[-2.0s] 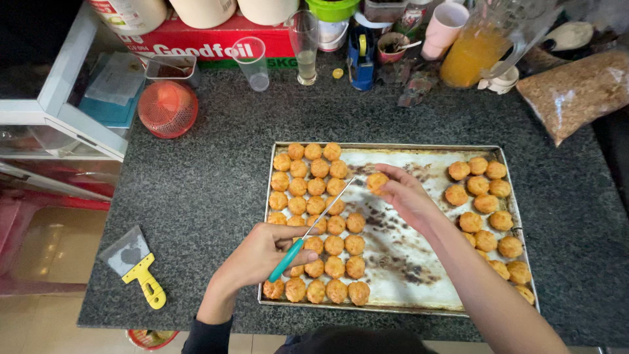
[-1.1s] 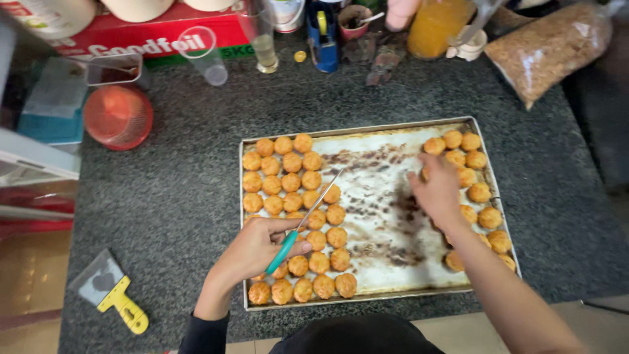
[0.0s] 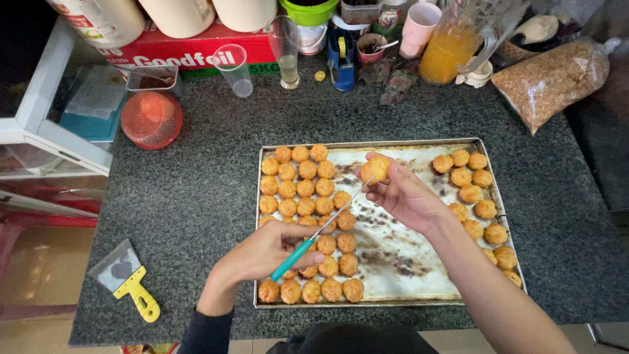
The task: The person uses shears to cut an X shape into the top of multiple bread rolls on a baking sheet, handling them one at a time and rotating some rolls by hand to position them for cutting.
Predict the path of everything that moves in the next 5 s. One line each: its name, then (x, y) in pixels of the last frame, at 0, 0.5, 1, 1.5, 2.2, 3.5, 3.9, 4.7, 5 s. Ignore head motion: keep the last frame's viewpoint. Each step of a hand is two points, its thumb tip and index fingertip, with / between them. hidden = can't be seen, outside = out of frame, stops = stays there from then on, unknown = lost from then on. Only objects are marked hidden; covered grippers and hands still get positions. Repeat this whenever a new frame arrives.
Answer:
teal-handled shears: (317, 233) (313, 235) (320, 235) (322, 237) (301, 232) (301, 233) (289, 223) (331, 207) (326, 207)
small golden bread roll: (375, 170) (374, 175) (371, 182) (367, 189) (366, 174) (361, 181) (345, 179) stops
small golden bread roll: (442, 163) (442, 163) (442, 163) (442, 163) (442, 163) (442, 163) (442, 163) (446, 163) (422, 150)
left hand: (322, 261)/(330, 235) (316, 262)/(322, 236) (323, 263)/(322, 233) (326, 267)/(330, 237) (308, 255)/(311, 231) (304, 257)/(301, 241) (295, 248)/(290, 229) (337, 225)/(329, 215) (333, 226)/(324, 212)
right hand: (393, 164)/(369, 155) (392, 162)/(366, 157) (386, 169)/(358, 170) (380, 176)/(353, 174) (378, 162)/(356, 164) (371, 174)/(353, 172) (345, 187)/(346, 170) (446, 174)/(444, 150) (417, 156)/(420, 140)

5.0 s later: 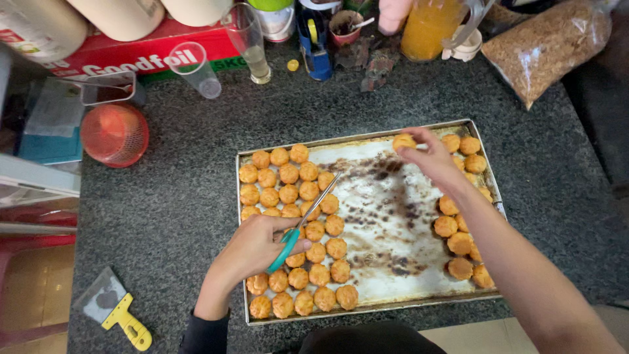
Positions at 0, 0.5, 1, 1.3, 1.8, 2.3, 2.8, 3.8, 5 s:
teal-handled shears: (301, 224) (290, 252) (281, 263) (287, 259) (294, 258) (294, 260) (287, 260) (272, 230) (331, 255)
small golden bread roll: (404, 144) (346, 177) (341, 189) (337, 197) (341, 200) (341, 199) (344, 196) (323, 162) (323, 162)
small golden bread roll: (449, 205) (449, 205) (449, 205) (449, 205) (449, 205) (449, 205) (449, 205) (449, 205) (418, 185)
left hand: (308, 247)/(300, 228) (296, 283)/(301, 254) (285, 296)/(293, 259) (292, 293)/(293, 255) (300, 292)/(302, 251) (298, 293)/(302, 256) (295, 288)/(300, 256) (282, 250)/(279, 228) (338, 284)/(338, 250)
right hand: (399, 151)/(402, 132) (364, 164)/(339, 156) (358, 171)/(333, 163) (351, 184)/(327, 179) (354, 180)/(328, 182) (357, 179)/(328, 183) (358, 183)/(332, 177) (335, 166)/(341, 150) (432, 181)/(415, 170)

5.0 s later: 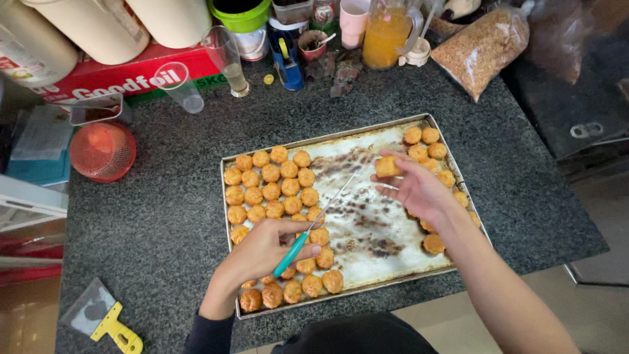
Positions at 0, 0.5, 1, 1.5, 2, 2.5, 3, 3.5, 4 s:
teal-handled shears: (311, 228) (300, 241) (295, 245) (299, 242) (301, 241) (296, 241) (299, 246) (316, 276) (338, 274)
small golden bread roll: (387, 167) (357, 174) (355, 175) (346, 185) (346, 187) (345, 188) (355, 213) (359, 281) (357, 289)
small golden bread roll: (433, 244) (433, 244) (433, 244) (433, 244) (433, 244) (433, 244) (433, 244) (433, 244) (441, 258)
left hand: (318, 252)/(318, 225) (305, 270)/(312, 244) (301, 274)/(305, 247) (303, 270)/(305, 240) (302, 271)/(305, 239) (303, 270)/(309, 237) (308, 271)/(306, 246) (328, 301)/(321, 275) (350, 299)/(339, 274)
right hand: (397, 161)/(383, 153) (374, 161)/(345, 160) (371, 160)/(346, 161) (359, 172)/(335, 174) (360, 172)/(333, 176) (357, 179)/(334, 172) (353, 216)/(348, 197) (359, 294)/(358, 272) (414, 248)/(424, 235)

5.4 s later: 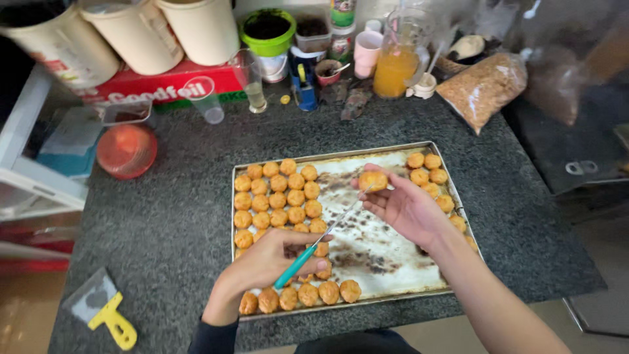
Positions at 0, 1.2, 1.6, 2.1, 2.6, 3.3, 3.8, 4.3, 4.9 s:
teal-handled shears: (318, 241) (336, 255) (338, 257) (327, 258) (313, 271) (340, 255) (349, 255) (354, 258) (347, 257)
small golden bread roll: (372, 181) (380, 211) (383, 211) (379, 211) (350, 265) stops
small golden bread roll: (430, 238) (430, 238) (430, 238) (430, 238) (430, 238) (432, 242) (422, 218) (405, 198) (403, 201)
left hand: (325, 267)/(332, 241) (343, 286)/(335, 254) (345, 288)/(339, 256) (338, 285)/(338, 257) (323, 293)/(320, 271) (350, 278)/(341, 257) (359, 277)/(353, 257) (362, 284)/(358, 257) (355, 284)/(348, 254)
right hand: (392, 174)/(365, 167) (388, 194)/(360, 195) (390, 194)/(362, 195) (387, 199)/(365, 197) (351, 277)/(349, 257) (419, 249)/(439, 233) (429, 212)/(415, 203) (418, 189)/(392, 183) (413, 189)/(389, 188)

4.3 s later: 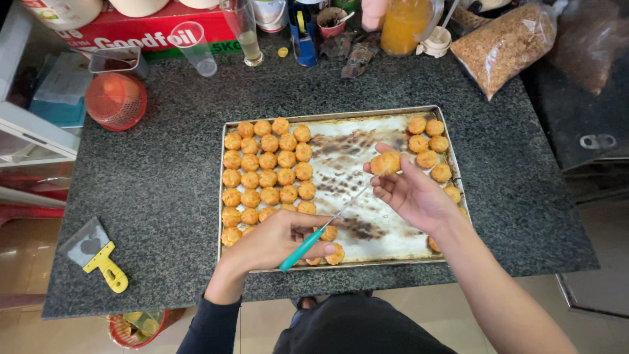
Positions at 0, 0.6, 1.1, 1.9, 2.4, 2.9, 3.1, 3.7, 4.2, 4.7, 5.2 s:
teal-handled shears: (327, 224) (320, 223) (322, 222) (323, 222) (312, 218) (291, 233) (294, 233) (320, 222) stops
small golden bread roll: (385, 164) (382, 166) (377, 173) (370, 176) (365, 176) (330, 210) (324, 214) stops
small golden bread roll: (415, 201) (415, 201) (415, 201) (415, 201) (415, 201) (415, 201) (415, 201) (404, 194) (383, 161) (374, 166) (363, 175)
left hand: (332, 251)/(333, 223) (324, 250)/(324, 220) (326, 249)/(324, 219) (326, 250)/(327, 220) (318, 245)/(321, 218) (299, 257)/(298, 233) (300, 257)/(298, 234) (325, 247)/(323, 223) (326, 251)/(332, 229) (321, 252)/(324, 225) (321, 249)/(319, 222)
right hand: (405, 155)/(379, 147) (400, 155)/(375, 153) (392, 160)/(364, 163) (386, 163)/(358, 166) (377, 167)/(357, 165) (331, 217)/(333, 201) (334, 216)/(330, 197) (409, 205)/(403, 185) (400, 155)/(377, 148) (393, 159)/(370, 150) (379, 166)/(358, 159)

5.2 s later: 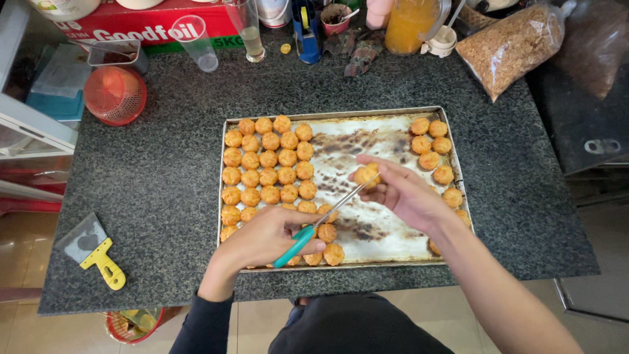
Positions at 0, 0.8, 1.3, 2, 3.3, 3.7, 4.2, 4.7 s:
teal-handled shears: (318, 221) (312, 215) (292, 217) (286, 215) (350, 207) (327, 198) (318, 198) (323, 194)
small golden bread roll: (368, 175) (367, 174) (353, 178) (328, 192) stops
small golden bread roll: (425, 195) (425, 195) (425, 195) (425, 195) (412, 134) (378, 132) (375, 133) (365, 147)
left hand: (322, 249)/(320, 222) (319, 241)/(323, 214) (300, 244)/(297, 219) (297, 235)/(290, 216) (360, 234)/(359, 209) (335, 226)/(338, 200) (325, 223)/(331, 201) (329, 220)/(326, 193)
right hand: (383, 165)/(361, 158) (379, 163)/(357, 157) (360, 181)/(356, 160) (349, 191)/(351, 169) (430, 118)/(396, 123) (394, 127)/(371, 115) (392, 120)/(364, 118) (378, 136)/(355, 132)

